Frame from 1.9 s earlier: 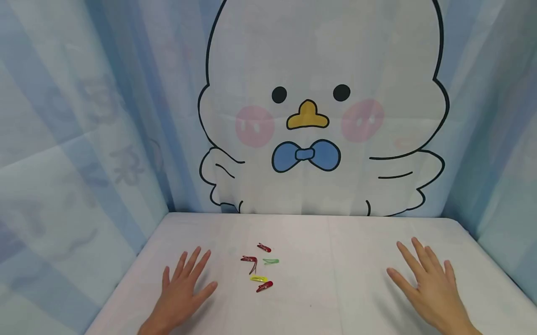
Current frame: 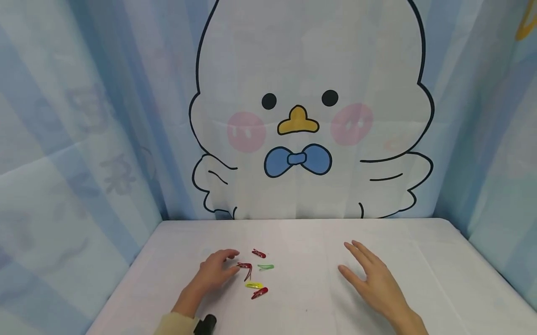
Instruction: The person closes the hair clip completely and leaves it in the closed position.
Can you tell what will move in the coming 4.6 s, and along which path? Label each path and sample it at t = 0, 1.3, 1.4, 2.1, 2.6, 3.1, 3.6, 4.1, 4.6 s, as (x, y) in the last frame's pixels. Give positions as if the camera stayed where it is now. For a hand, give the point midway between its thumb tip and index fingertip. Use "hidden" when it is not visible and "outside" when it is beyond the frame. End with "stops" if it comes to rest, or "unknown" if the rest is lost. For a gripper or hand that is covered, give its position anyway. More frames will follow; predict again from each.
red snap hair clip: (245, 265) (245, 266) (245, 265) (247, 254) (253, 254) (263, 257) (276, 267) (287, 266) (294, 266)
left hand: (242, 260) (239, 265) (240, 264) (244, 255) (249, 252) (259, 255) (271, 264) (280, 261) (288, 261)
right hand: (342, 253) (327, 255) (326, 256) (323, 257) (323, 257) (319, 257) (318, 259) (309, 262) (304, 264)

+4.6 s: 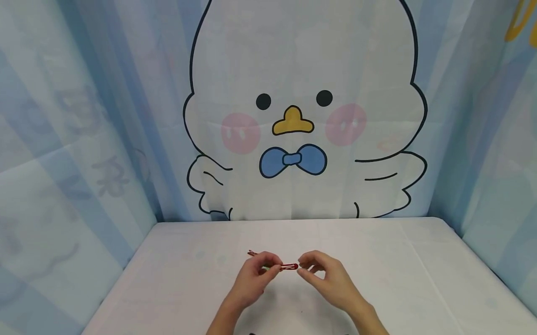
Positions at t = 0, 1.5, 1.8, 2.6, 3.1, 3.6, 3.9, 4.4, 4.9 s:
red snap hair clip: (289, 267) (293, 272) (293, 271) (295, 271) (295, 270) (295, 270) (296, 270) (297, 267) (305, 262)
left hand: (283, 261) (291, 267) (290, 267) (290, 267) (289, 266) (291, 266) (293, 266) (284, 264) (265, 260)
right hand: (299, 264) (299, 268) (299, 269) (300, 268) (299, 270) (300, 271) (301, 270) (303, 268) (312, 263)

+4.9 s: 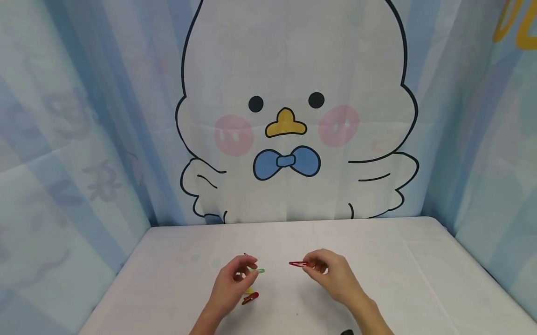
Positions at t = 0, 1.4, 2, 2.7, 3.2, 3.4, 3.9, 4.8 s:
red snap hair clip: (299, 264) (321, 256) (326, 253) (328, 255) (326, 259) stops
red snap hair clip: (238, 278) (238, 278) (238, 278) (239, 277) (239, 276) (240, 277) (239, 277) (236, 266)
left hand: (259, 263) (235, 271) (237, 276) (238, 280) (238, 281) (238, 281) (235, 278) (233, 265)
right hand: (306, 265) (326, 256) (331, 254) (332, 254) (331, 257) (331, 258) (332, 257) (340, 253)

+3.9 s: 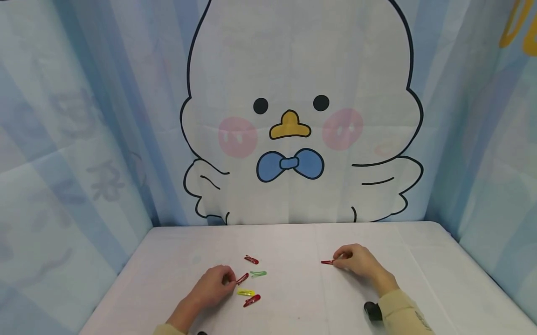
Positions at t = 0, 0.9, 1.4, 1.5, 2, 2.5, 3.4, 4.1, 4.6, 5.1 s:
red snap hair clip: (242, 279) (238, 268) (243, 265) (244, 263) (251, 260) (260, 263) (278, 269) (290, 272) stops
left hand: (237, 280) (235, 267) (240, 264) (241, 263) (247, 258) (256, 261) (272, 266) (284, 268) (287, 270) (289, 271)
right hand: (335, 260) (343, 256) (344, 253) (343, 252) (335, 250) (323, 253) (307, 260) (299, 269) stops

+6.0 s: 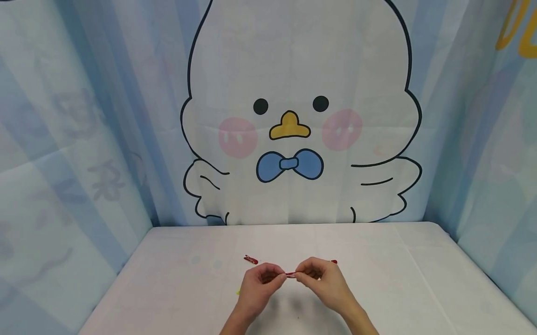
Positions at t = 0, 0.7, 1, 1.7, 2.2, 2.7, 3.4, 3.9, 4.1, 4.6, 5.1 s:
red snap hair clip: (291, 274) (292, 275) (291, 275) (292, 274) (293, 273) (292, 274) (291, 275) (299, 270) (301, 270) (308, 267) (314, 264)
left hand: (286, 270) (286, 271) (286, 272) (285, 270) (286, 269) (287, 270) (282, 271) (268, 272) (264, 274) (252, 276) (242, 277)
right hand: (297, 272) (297, 273) (297, 274) (295, 275) (296, 274) (296, 273) (297, 275) (304, 271) (306, 270) (312, 267) (319, 264)

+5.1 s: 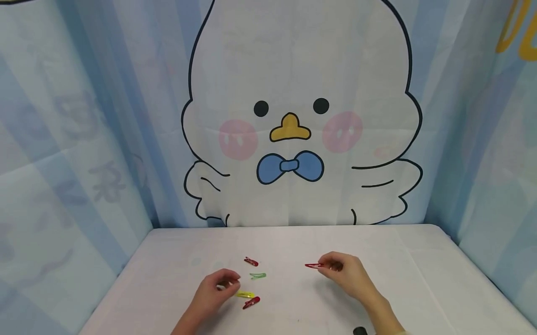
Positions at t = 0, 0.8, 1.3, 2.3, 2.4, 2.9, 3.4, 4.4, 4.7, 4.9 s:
red snap hair clip: (315, 266) (325, 266) (329, 266) (329, 273) stops
yellow snap hair clip: (247, 295) (247, 295) (247, 295) (246, 296) (246, 295) (247, 295) (245, 296) (244, 285) (249, 279) (253, 277)
left hand: (242, 279) (240, 287) (241, 290) (242, 291) (243, 291) (242, 291) (241, 291) (240, 278) (245, 273) (249, 271)
right hand: (320, 266) (330, 266) (334, 265) (334, 271) (334, 271) (333, 270) (334, 266) (338, 256) (336, 255) (333, 255)

